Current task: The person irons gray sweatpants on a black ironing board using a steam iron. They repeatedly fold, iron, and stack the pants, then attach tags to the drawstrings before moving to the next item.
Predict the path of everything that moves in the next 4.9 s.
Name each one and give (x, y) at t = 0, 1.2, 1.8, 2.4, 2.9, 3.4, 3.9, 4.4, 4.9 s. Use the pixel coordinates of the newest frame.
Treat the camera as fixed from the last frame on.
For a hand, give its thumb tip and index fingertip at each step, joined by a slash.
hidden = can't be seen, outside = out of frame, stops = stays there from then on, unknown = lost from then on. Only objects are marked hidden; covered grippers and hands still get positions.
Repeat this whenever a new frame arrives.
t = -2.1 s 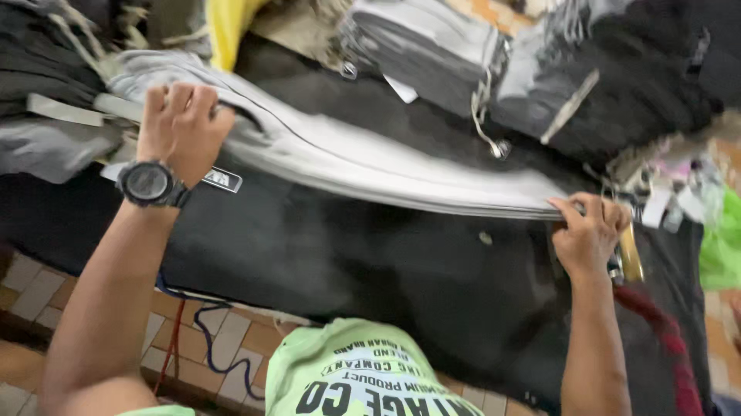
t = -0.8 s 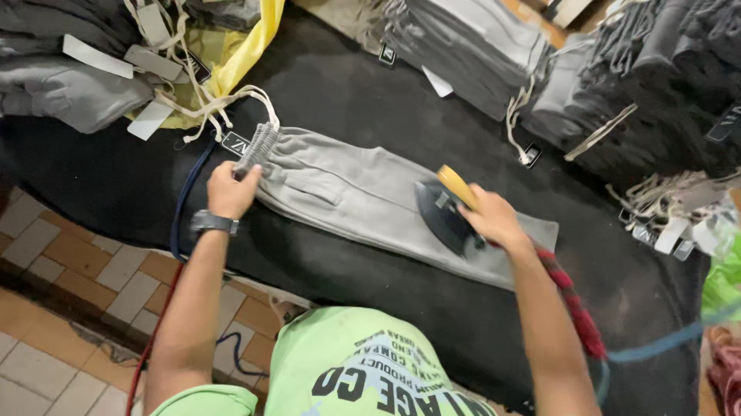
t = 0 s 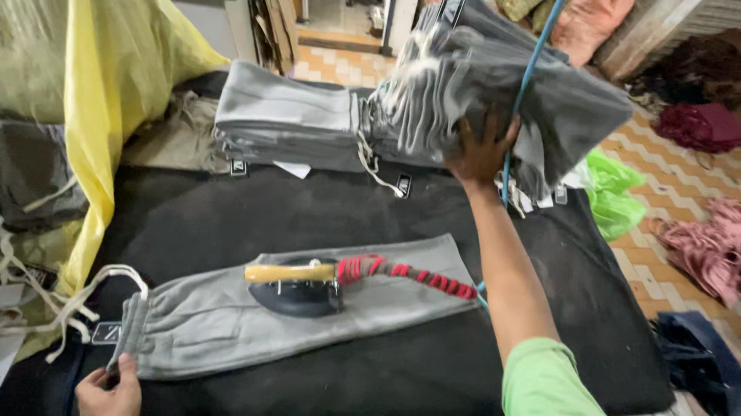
long gray sweatpants: (295, 321) (376, 258) stops
stack of folded gray sweatpants: (509, 98) (475, 121) (459, 159) (456, 193) (458, 183) (450, 201) (450, 196) (580, 129) (485, 141)
left hand: (131, 349)/(102, 369) (426, 65)/(414, 32) (421, 112)/(423, 107) (441, 131)/(449, 82) (456, 157)/(462, 124) (446, 179)/(451, 165) (459, 177)/(452, 157) (527, 142)/(520, 120) (496, 200)/(485, 197)
right hand: (445, 140)/(462, 118) (416, 222)/(445, 187) (419, 239)/(454, 237) (423, 261)/(422, 259) (419, 250)/(413, 249) (422, 250)/(414, 250) (420, 247)/(419, 246) (474, 181)/(484, 170) (496, 156)/(491, 124)

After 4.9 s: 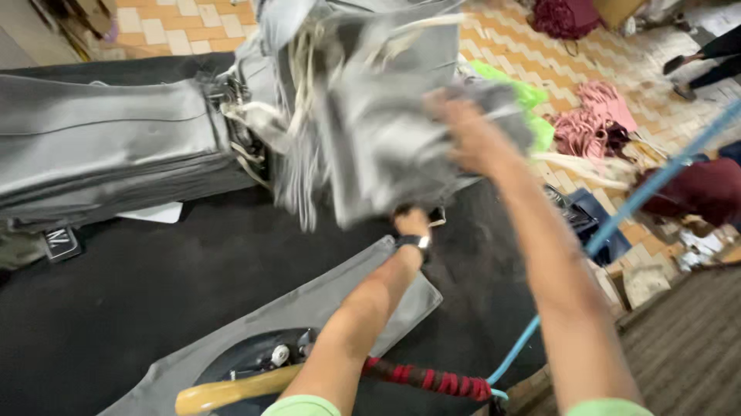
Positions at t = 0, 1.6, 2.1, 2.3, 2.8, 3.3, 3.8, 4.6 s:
long gray sweatpants: (284, 324) (284, 324) (284, 324) (284, 324) (232, 386) (299, 386) (280, 349) (201, 412)
steam iron with wooden handle: (255, 376) (255, 376) (255, 376) (255, 376) (255, 376) (229, 392) outside (322, 383)
stack of folded gray sweatpants: (399, 139) (405, 142) (412, 150) (402, 165) (401, 196) stops
left hand: (424, 195)/(412, 194) (359, 21)/outside (390, 192)/(374, 155) (387, 211)/(378, 171) (94, 405)/(52, 398) outside outside (255, 405)/(230, 391)
right hand: (416, 156)/(402, 118) (405, 125)/(414, 90) (371, 144)/(367, 112) (409, 144)/(413, 122) (343, 363)/(345, 318) (247, 368)/(253, 346) outside (346, 364)/(337, 347)

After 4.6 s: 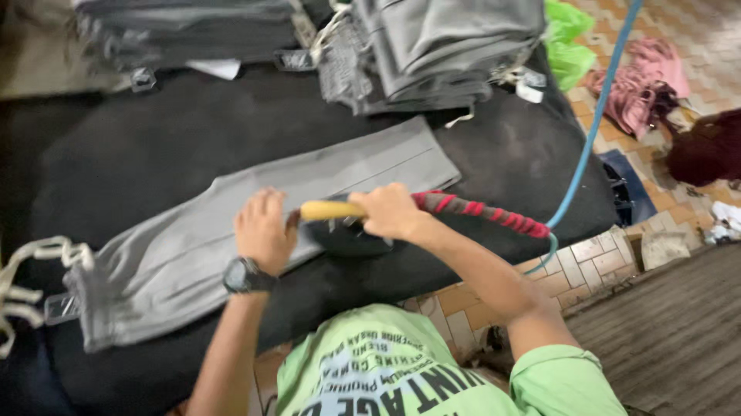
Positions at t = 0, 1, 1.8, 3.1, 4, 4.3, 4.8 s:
long gray sweatpants: (249, 214) (294, 214) (220, 241) (277, 198) outside stops
steam iron with wooden handle: (347, 226) (521, 168) stops
left hand: (295, 215)/(277, 197) (386, 232)/(369, 197) (159, 290)/(152, 286) (212, 215)/(206, 201) (4, 82)/outside outside outside
right hand: (370, 216)/(365, 203) (413, 197)/(438, 178) (270, 218)/(280, 179) (368, 186)/(379, 170) (329, 131)/(336, 122) (335, 253)/(337, 241) (324, 264)/(326, 251)

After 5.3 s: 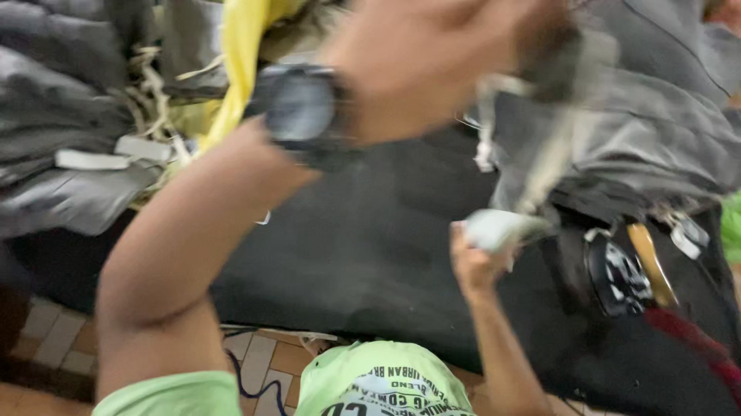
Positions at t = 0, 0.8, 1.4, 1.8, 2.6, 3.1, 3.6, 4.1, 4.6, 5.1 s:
steam iron with wooden handle: (625, 272) (625, 272) (625, 272) (625, 272) (625, 272) (608, 271) (456, 244) (354, 225) (473, 227) (469, 264)
small gray sweatpants: (544, 139) (413, 226) (424, 236) (364, 190) (406, 233) (412, 239) (399, 246) (403, 265) (391, 241) (410, 236)
left hand: (507, 14)/outside (394, 249)/(395, 242) (392, 254)/(392, 252) (276, 172)/(279, 167) (433, 269)/(436, 234) (328, 191)/(313, 188) (318, 190)/(301, 192) (300, 236)/(283, 224) (323, 259)/(314, 254) (381, 289)/(384, 287)
right hand: (458, 222)/(483, 215) (510, 260)/(518, 263) (558, 257)/(575, 259) (464, 197)/(470, 197) (471, 245)/(479, 224) (620, 261)/(640, 270) (463, 236)/(471, 226) (366, 224)/(362, 212) (469, 226)/(484, 217) (456, 273)/(466, 259)

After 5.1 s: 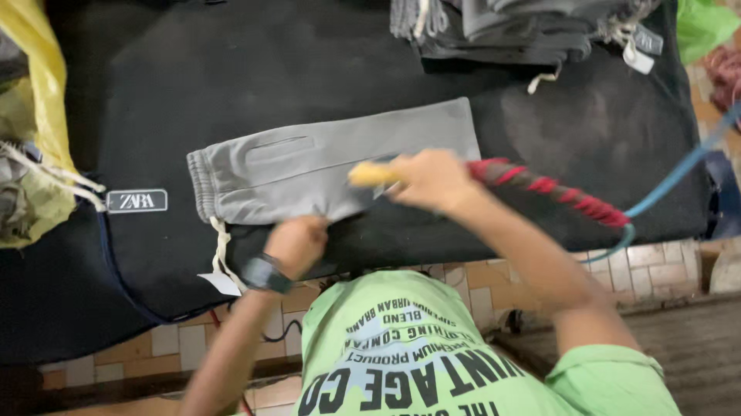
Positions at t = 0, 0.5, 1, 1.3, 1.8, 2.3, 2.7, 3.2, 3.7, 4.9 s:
steam iron with wooden handle: (394, 185) (497, 136) (552, 148) (552, 148) (552, 148) (537, 147) (524, 148) (330, 169) (280, 212) (468, 123)
small gray sweatpants: (333, 164) (344, 167) (320, 184) (299, 130) (315, 167) (323, 172) (334, 169) (325, 178) (320, 162) (329, 164)
left hand: (319, 229)/(323, 226) (245, 167)/(231, 141) (188, 189)/(200, 172) (158, 187)/(157, 185) (195, 213)/(171, 215) (198, 224)/(176, 223) (303, 214)/(292, 211) (303, 218)/(266, 203) (230, 235)/(231, 233) (172, 255)/(140, 257)
right hand: (391, 192)/(400, 173) (496, 121)/(519, 118) (429, 142)/(414, 111) (473, 145)/(454, 135) (454, 174)/(466, 172) (543, 144)/(571, 134) (536, 136)/(553, 130) (343, 150)/(352, 135) (303, 190)/(296, 172) (475, 109)/(491, 93)

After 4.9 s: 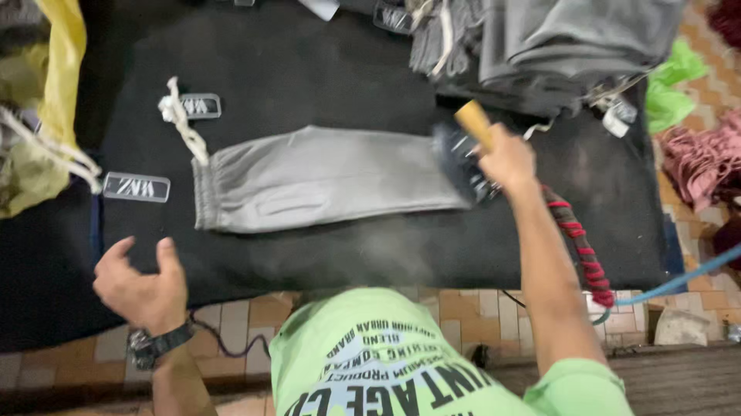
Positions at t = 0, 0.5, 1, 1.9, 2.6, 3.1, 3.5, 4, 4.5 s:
steam iron with wooden handle: (469, 156) (525, 177) (535, 179) stops
small gray sweatpants: (333, 177) (333, 177) (335, 180) (281, 180) (276, 181) (379, 183) (316, 128) outside outside
left hand: (166, 246)/(133, 243) (321, 220)/(304, 202) (372, 208)/(360, 181) (277, 219)/(249, 214) (329, 228)/(316, 201) (311, 185)/(323, 153) (257, 117)/(255, 98) outside (55, 17)/outside
right hand: (477, 145)/(493, 133) (524, 174)/(543, 161) (471, 186)/(484, 189) (347, 226)/(360, 183) (358, 197)/(356, 186) (375, 151)/(373, 153) (401, 134)/(417, 114) outside (351, 217)/(370, 196)

